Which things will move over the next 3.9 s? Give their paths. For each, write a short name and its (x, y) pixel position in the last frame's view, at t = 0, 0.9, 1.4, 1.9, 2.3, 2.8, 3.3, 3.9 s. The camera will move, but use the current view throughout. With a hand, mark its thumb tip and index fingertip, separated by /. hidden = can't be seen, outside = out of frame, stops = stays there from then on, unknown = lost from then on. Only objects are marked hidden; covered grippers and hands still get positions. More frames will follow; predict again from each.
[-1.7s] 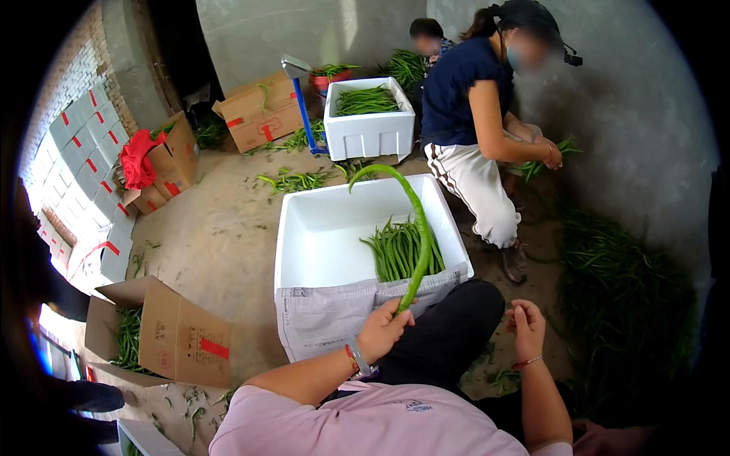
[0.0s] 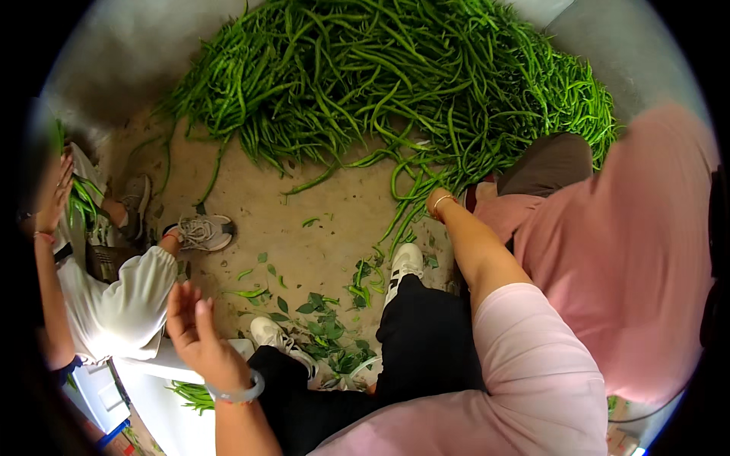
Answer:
pair of long green chili peppers: hidden (263, 211) (270, 253) (252, 265) (231, 383) outside outside outside
small curled green chili pepper: hidden hidden hidden (366, 164) (312, 238) outside hidden hidden
left hand: (190, 309)/(170, 286) (292, 267)/(287, 253) (283, 261)/(283, 253) (260, 270)/(260, 258) (210, 342)/(223, 339) outside unknown
right hand: (439, 214)/(436, 210) (262, 207)/(272, 204) (357, 186)/(359, 180) (371, 175)/(374, 163) (318, 214)/(298, 200) outside outside outside

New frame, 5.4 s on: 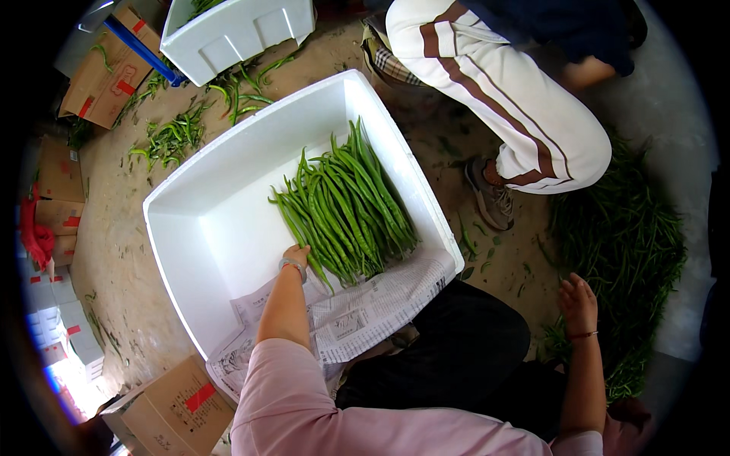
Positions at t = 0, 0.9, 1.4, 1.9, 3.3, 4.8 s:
left hand: (305, 246)/(297, 245) (288, 228)/(268, 223) (605, 261)/(603, 220) (571, 251)/(571, 229) (581, 293)/(598, 265) (594, 281)/(590, 261)
right hand: (581, 281)/(574, 276) (622, 315)/(618, 315) (524, 350)/(524, 352) (541, 325)/(533, 334) (602, 293)/(597, 293) (608, 304)/(606, 287)

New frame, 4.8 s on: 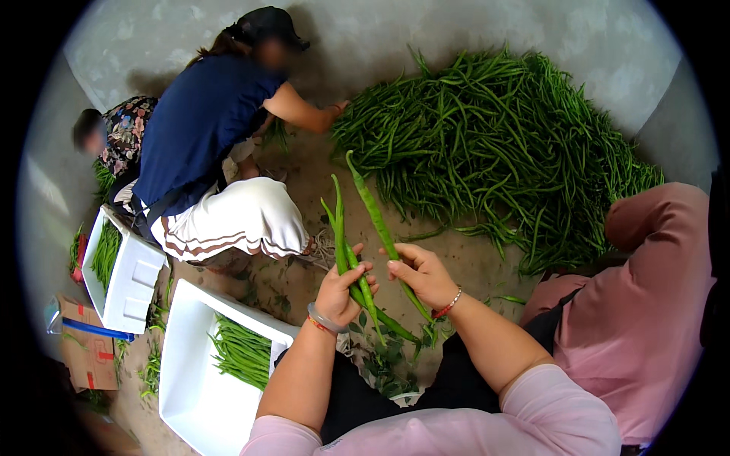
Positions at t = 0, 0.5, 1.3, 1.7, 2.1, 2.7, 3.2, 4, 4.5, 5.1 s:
bunch of long green chili peppers: (363, 264) (364, 269) (471, 232) (402, 275) (380, 261) (353, 252) (205, 407) (253, 390) (250, 381) (253, 381)
left hand: (360, 264)/(359, 248) (346, 259)/(363, 253) (315, 251)/(320, 242) (393, 266)/(409, 259) (382, 266)/(390, 251) (384, 294)/(369, 264) (207, 404)/(209, 404) (267, 399)/(261, 398) (269, 388)/(265, 392) (257, 381)/(248, 383)
right hand: (391, 265)/(384, 251) (377, 280)/(377, 278) (443, 247)/(444, 236) (414, 280)/(403, 271) (402, 285)/(397, 270) (392, 280)/(391, 276) (411, 272)/(407, 267) (414, 290)/(413, 289) (441, 288)/(440, 286) (440, 290)/(440, 288)

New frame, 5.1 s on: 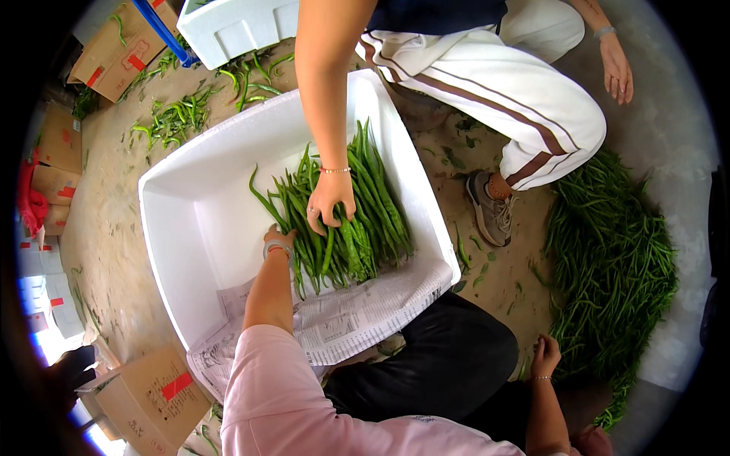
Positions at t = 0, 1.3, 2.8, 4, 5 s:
pair of long green chili peppers: hidden hidden hidden (576, 268) (605, 330)
left hand: (292, 233)/(277, 224) (287, 225)/(266, 219) (578, 258)/(580, 241) (567, 290)/(565, 282) (617, 325)/(614, 327)
right hand: (544, 338)/(542, 336) (570, 348)/(570, 343) (517, 345)/(511, 346) (546, 328)/(544, 334) (593, 390)/(585, 392)

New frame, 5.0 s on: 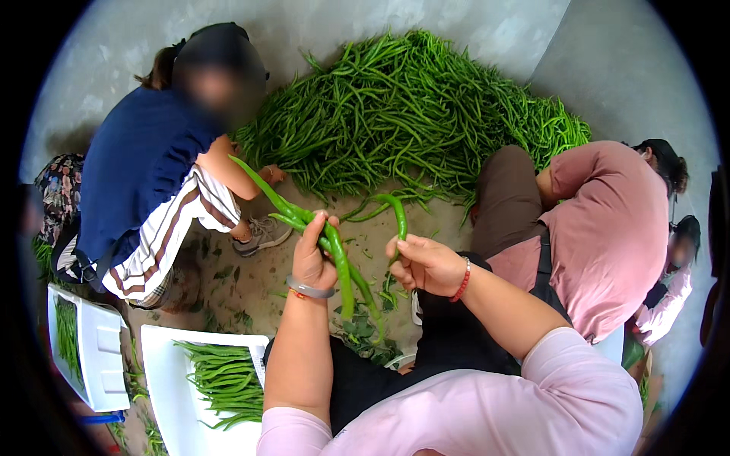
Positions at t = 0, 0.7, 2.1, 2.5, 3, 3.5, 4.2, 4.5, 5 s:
pair of long green chili peppers: (317, 234) (291, 238) (280, 231) (280, 243) (277, 238) (346, 321) (304, 368) (285, 367) (205, 431)
crooked green chili peppers: (399, 219) (317, 237) (609, 342) (598, 439) hidden hidden hidden hidden hidden
left hand: (318, 216)/(324, 216) (318, 233)/(319, 224) (299, 229)/(298, 217) (297, 239)/(293, 227) (307, 241)/(305, 225) (373, 330)/(362, 334) (299, 371)/(301, 339) (303, 377)/(281, 343) (205, 421)/(211, 423)
right hand: (401, 244)/(396, 258) (373, 247)/(372, 249) (612, 354)/(604, 332) (600, 424)/(593, 421) (561, 386)/(568, 386) (452, 351)/(447, 325) (312, 353)/(282, 358) (299, 346)/(267, 345) (334, 268)/(322, 266)

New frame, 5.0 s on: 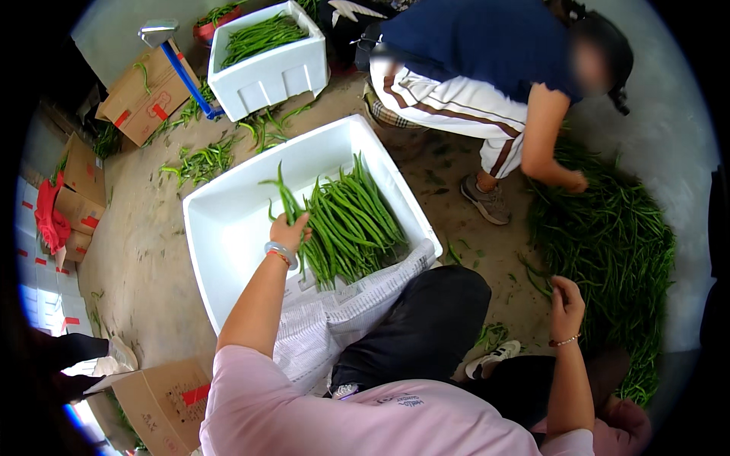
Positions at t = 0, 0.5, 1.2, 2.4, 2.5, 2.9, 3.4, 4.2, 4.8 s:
pair of long green chili peppers: (290, 217) (304, 253) hidden hidden hidden hidden hidden hidden hidden
left hand: (307, 215)/(303, 220) (321, 263)/(307, 261) (295, 251)/(291, 248) (533, 265)/(528, 265) (536, 265)/(530, 264) (516, 267)/(510, 263) (483, 336)/(470, 301) (479, 343)/(463, 314) (531, 332)/(514, 279)
right hand: (557, 288)/(555, 279) (538, 313)/(537, 307) (568, 327)/(568, 325) (598, 257)/(595, 256) (576, 282)/(571, 281) (530, 294)/(533, 292) (542, 329)/(549, 320) (532, 387)/(532, 378) (527, 362)/(525, 357)

